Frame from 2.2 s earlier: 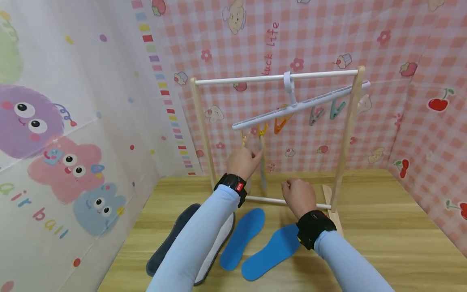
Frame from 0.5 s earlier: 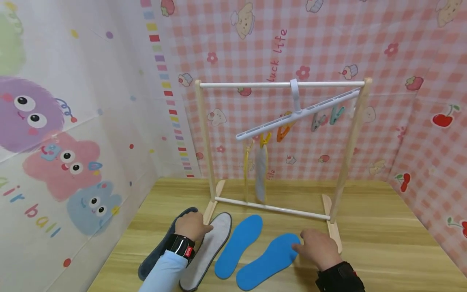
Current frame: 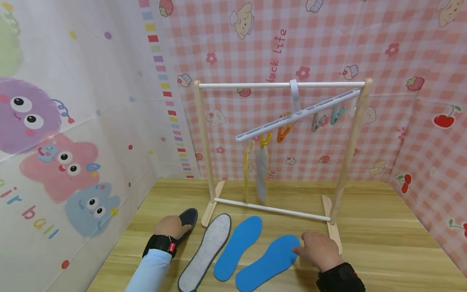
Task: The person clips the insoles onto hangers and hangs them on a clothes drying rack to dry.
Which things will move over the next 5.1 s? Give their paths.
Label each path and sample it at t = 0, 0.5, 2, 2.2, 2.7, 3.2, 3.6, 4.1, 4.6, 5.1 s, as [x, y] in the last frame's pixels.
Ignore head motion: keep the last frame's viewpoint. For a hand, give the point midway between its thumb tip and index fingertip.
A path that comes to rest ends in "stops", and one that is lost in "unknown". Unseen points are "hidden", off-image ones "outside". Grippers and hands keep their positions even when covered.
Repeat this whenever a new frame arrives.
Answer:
dark gray insole: [177, 236] [181, 232] [184, 227] [185, 227] [187, 223] [201, 207] [215, 203] [233, 198] [248, 190] [262, 182]
left hand: [186, 227] [182, 225] [183, 222] [183, 222] [186, 216] [200, 204] [213, 201] [233, 194] [249, 186] [261, 177]
right hand: [294, 243] [294, 243] [291, 246] [292, 245] [293, 246] [292, 246] [291, 240] [294, 230] [295, 212] [296, 182]

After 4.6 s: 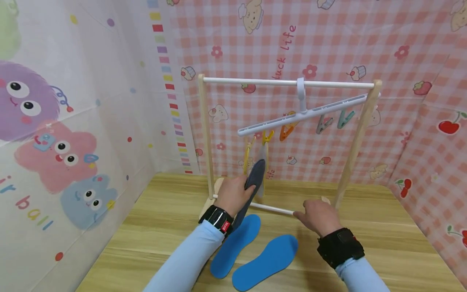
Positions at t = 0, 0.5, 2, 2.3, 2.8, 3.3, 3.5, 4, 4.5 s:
dark gray insole: [251, 189] [265, 182] [275, 164] [274, 164] [272, 162] [276, 161] [276, 162] [277, 164] [280, 167]
left hand: [250, 185] [263, 176] [269, 167] [268, 169] [268, 165] [272, 162] [273, 162] [270, 165] [259, 176]
right hand: [296, 212] [298, 183] [277, 135] [278, 136] [279, 135] [278, 135] [278, 137] [280, 142] [285, 153]

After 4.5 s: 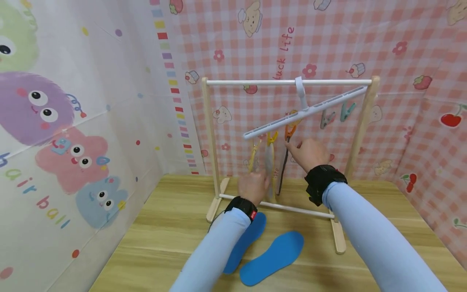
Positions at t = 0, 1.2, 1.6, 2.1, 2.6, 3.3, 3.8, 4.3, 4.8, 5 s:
left hand: [263, 174] [247, 186] [238, 195] [226, 209] [217, 222] [218, 229] stops
right hand: [287, 151] [295, 169] [297, 180] [303, 200] [305, 219] [301, 230] stops

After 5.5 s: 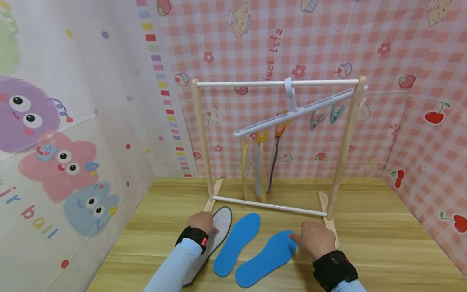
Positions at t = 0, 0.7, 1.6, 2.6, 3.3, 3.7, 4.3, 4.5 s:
light gray insole with dark edge: [212, 243] [218, 217] [236, 202] [251, 188] [260, 181] [265, 177] [273, 171] [276, 168]
left hand: [214, 225] [216, 210] [230, 201] [244, 188] [254, 181] [260, 180] [267, 173] [269, 171]
right hand: [293, 232] [293, 232] [296, 230] [300, 220] [305, 209] [309, 195] [309, 167] [309, 163]

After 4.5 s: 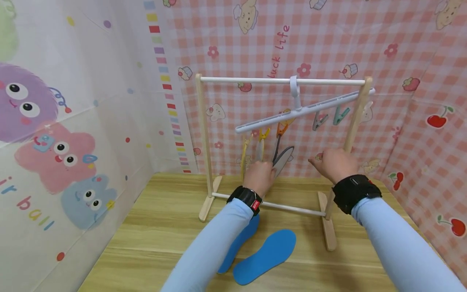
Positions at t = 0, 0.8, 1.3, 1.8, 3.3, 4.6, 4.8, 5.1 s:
light gray insole with dark edge: [278, 167] [287, 159] [287, 156] [281, 152] [288, 150] [292, 161] stops
pale blue hanger with colored clips: [301, 112] [301, 112] [294, 114] [281, 114] [281, 114] [284, 112] stops
left hand: [271, 170] [279, 163] [280, 162] [272, 162] [284, 162] [268, 174] [262, 179] [256, 190]
right hand: [311, 163] [311, 128] [307, 127] [292, 127] [293, 130] [299, 147] [297, 154] [298, 160]

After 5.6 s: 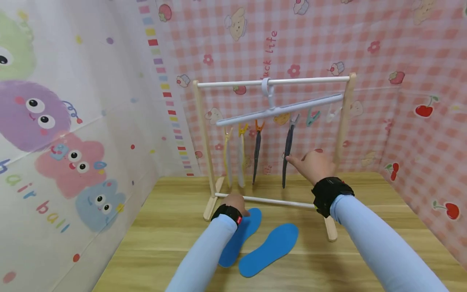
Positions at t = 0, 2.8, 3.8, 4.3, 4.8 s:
blue insole: [241, 237] [243, 233] [245, 213] [258, 202] [264, 196]
left hand: [244, 208] [241, 219] [249, 200] [259, 191] [266, 186]
right hand: [290, 165] [288, 201] [295, 197] [297, 191] [299, 185]

